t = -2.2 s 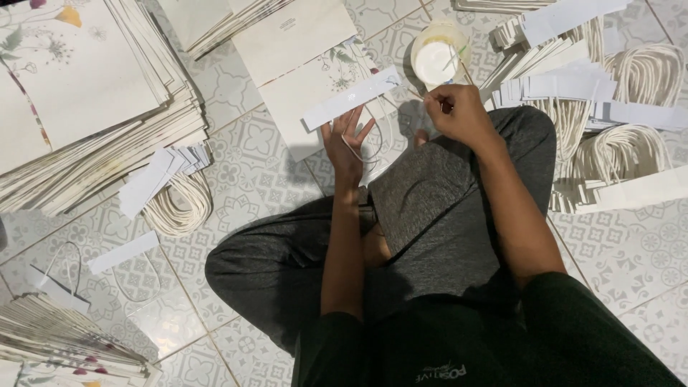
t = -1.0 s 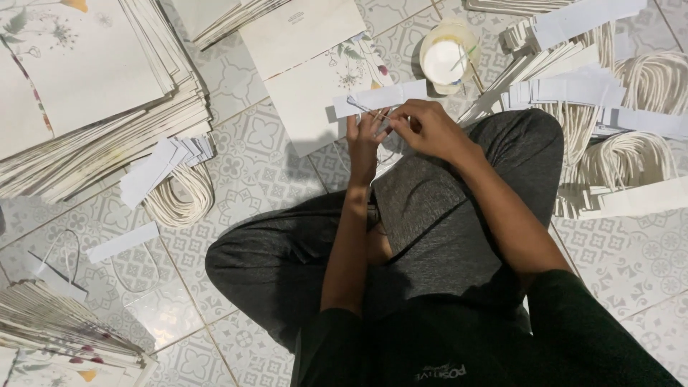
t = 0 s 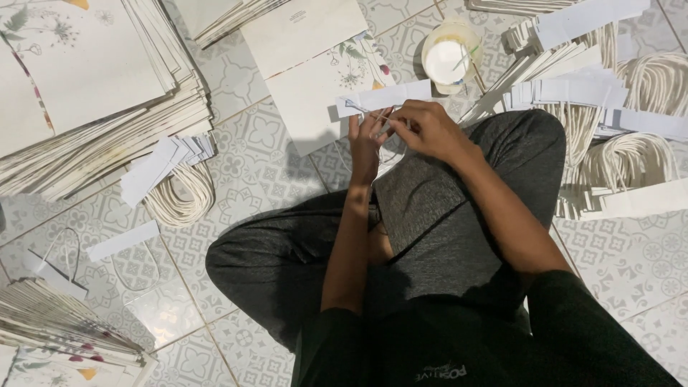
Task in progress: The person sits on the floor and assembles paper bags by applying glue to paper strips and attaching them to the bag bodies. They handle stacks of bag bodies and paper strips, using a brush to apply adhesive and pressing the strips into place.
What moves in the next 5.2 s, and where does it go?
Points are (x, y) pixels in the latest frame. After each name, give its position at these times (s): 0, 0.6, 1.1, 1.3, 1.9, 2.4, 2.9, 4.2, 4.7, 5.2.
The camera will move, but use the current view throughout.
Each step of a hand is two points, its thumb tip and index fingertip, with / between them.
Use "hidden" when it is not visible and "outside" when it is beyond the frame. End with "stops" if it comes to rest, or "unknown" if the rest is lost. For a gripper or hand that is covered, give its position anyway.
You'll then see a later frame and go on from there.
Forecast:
white bag handle with paper strip: (384, 99) (385, 99) (382, 98) (382, 98) (369, 96) (364, 96) (365, 87) (445, 57) (460, 49) (414, 64)
thin glue brush: (372, 113) (373, 113) (374, 113) (374, 114) (415, 94) (465, 65) (456, 81) stops
floral paper bag: (319, 59) (319, 59) (319, 59) (319, 59) (319, 59) (319, 59) (319, 59) (285, 93) (310, 99) (311, 73)
left hand: (373, 115)/(366, 101) (373, 117)/(362, 101) (368, 116)/(358, 99) (369, 115)/(357, 98) (354, 115)/(350, 100) (351, 118)/(341, 103) (346, 106)/(352, 107) (288, 154)/(285, 146) (355, 161)/(336, 135) (328, 160)/(311, 134)
right hand: (395, 122)/(393, 123) (395, 120)/(391, 123) (398, 120)/(388, 121) (396, 121)/(387, 123) (436, 104)/(430, 105) (469, 80)/(473, 78) (403, 106)/(391, 118) (415, 106)/(409, 103) (428, 98)/(421, 97) (402, 112)/(397, 112)

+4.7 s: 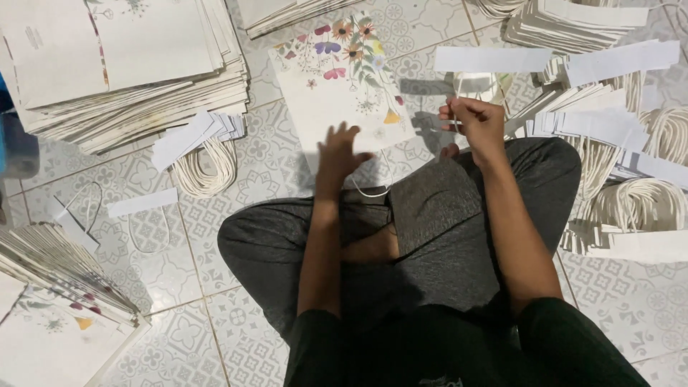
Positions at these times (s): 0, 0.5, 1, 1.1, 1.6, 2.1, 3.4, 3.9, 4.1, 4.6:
white bag handle with paper strip: (491, 62) (447, 70) (450, 68) (458, 67) (461, 108) (369, 143) (381, 121) stops
floral paper bag: (342, 91) (347, 68) (350, 69) (350, 68) (346, 63) (339, 59) (344, 60) (344, 65) stops
left hand: (373, 157)/(360, 129) (348, 152)/(336, 125) (350, 144)/(349, 134) (347, 146)/(346, 137) (335, 118)/(338, 117) (324, 103)/(325, 101) (341, 117)/(336, 125) (343, 120)/(336, 129) (342, 120)/(337, 126) (344, 123)/(340, 126)
right hand: (454, 104)/(448, 102) (428, 113)/(422, 113) (433, 116)/(428, 114) (441, 118)/(437, 116) (460, 160)/(458, 157) (384, 179)/(381, 182) (411, 133)/(417, 130) (409, 135)/(412, 132) stops

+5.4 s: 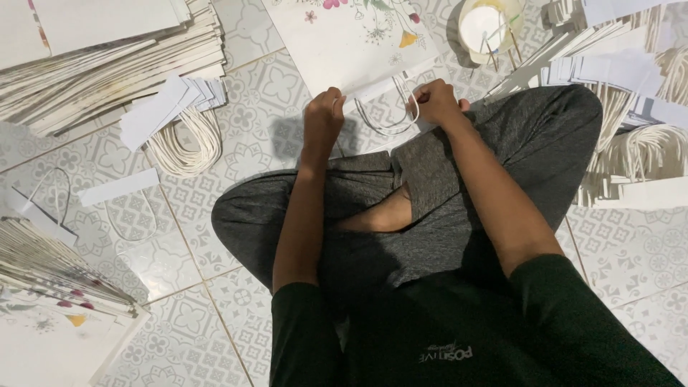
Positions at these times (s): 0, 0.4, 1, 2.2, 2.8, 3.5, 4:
white bag handle with paper strip: (378, 90) (382, 102) (389, 110) (389, 113) hidden hidden (384, 129)
left hand: (344, 96)/(339, 101) (354, 106)/(343, 102) (374, 139)/(384, 122) (390, 138)/(377, 98) (369, 134)/(350, 97) (364, 132)/(352, 101) (365, 128)/(353, 101)
right hand: (410, 105)/(413, 103) (423, 92)/(415, 94) (411, 110)/(411, 99) (412, 108)/(412, 96) (363, 117)/(361, 89) (359, 120)/(354, 96) (398, 97)/(398, 81)

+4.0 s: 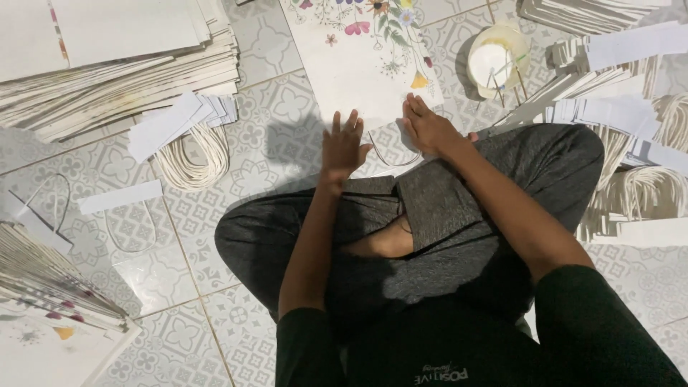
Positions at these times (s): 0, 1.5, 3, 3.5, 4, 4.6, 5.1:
white bag handle with paper strip: (391, 145) (391, 145) (391, 145) (391, 145) (391, 145) (395, 155) (429, 176)
floral paper bag: (363, 54) (366, 55) (366, 55) (365, 69) (361, 68) (365, 72) (394, 68)
left hand: (370, 146)/(360, 120) (353, 141)/(362, 117) (352, 141)/(352, 137) (354, 148)/(351, 141) (354, 150)/(349, 146) (361, 154)/(353, 150) (355, 137)/(353, 135)
right hand: (405, 119)/(405, 103) (398, 123)/(393, 110) (414, 97)/(438, 67) (416, 107)/(435, 82) (419, 98)/(437, 85) (422, 93)/(438, 90) (457, 92)/(458, 76)

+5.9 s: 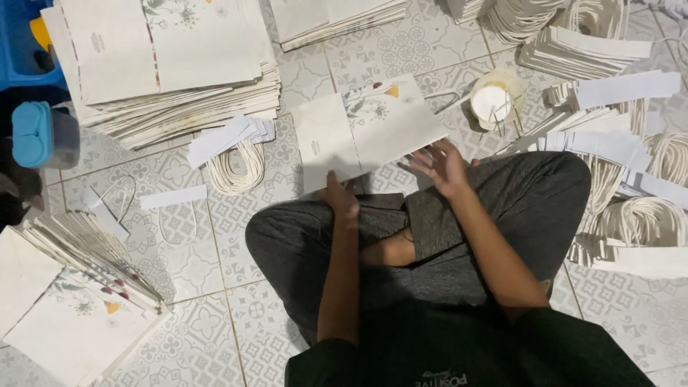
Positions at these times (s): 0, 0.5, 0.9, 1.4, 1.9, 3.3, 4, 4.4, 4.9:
white bag handle with paper strip: (441, 105) (444, 66) outside hidden hidden hidden hidden hidden hidden
floral paper bag: (368, 131) (372, 123) outside outside outside outside stops
floral paper bag: (159, 41) (159, 41) (159, 41) (159, 41) (159, 41) (159, 41) (148, 70) (185, 104) (333, 79)
left hand: (329, 166)/(318, 175) (343, 171)/(332, 165) (311, 68)/(311, 69) (306, 32)/(274, 24) (307, 38)/(276, 38) (121, 123)/(82, 141) (197, 126)/(179, 135) (176, 173)/(166, 172) (313, 130)/(290, 115)
right hand: (433, 139)/(438, 132) (436, 138)/(455, 113) (413, 25)/outside outside (397, 0)/outside (221, 110)/(230, 81) (223, 145)/(215, 143) (261, 105)/(262, 92) (399, 106)/(403, 95)

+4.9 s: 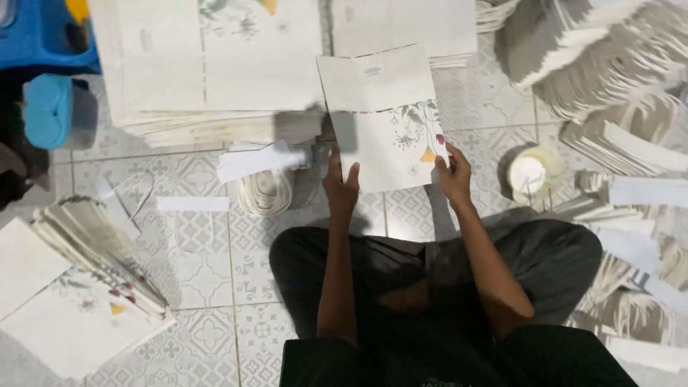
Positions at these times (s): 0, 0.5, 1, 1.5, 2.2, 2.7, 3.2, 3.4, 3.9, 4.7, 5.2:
floral paper bag: (382, 116) (422, 136) (409, 132) stops
white bag handle with paper strip: hidden hidden hidden (265, 162) (262, 160) (266, 157) (254, 157) (268, 156) (270, 159) (368, 152) (400, 151)
left hand: (356, 163)/(335, 144) (388, 178)/(372, 161) (352, 203)/(336, 190) (268, 203)/(258, 200) (263, 196)/(261, 195) (270, 193)/(265, 193) (259, 201)/(256, 199) (253, 203)/(252, 202) (267, 195)/(263, 195) (341, 170)/(343, 174) (376, 175)/(376, 177)
right hand: (438, 153)/(443, 143) (460, 183)/(474, 170) (427, 191)/(430, 176) (316, 194)/(315, 187) (298, 183)/(301, 173) (296, 177)/(300, 170) (298, 167)/(304, 164) (297, 175)/(304, 171) (308, 175)/(305, 178) (386, 175)/(380, 176) (418, 165)/(407, 168)

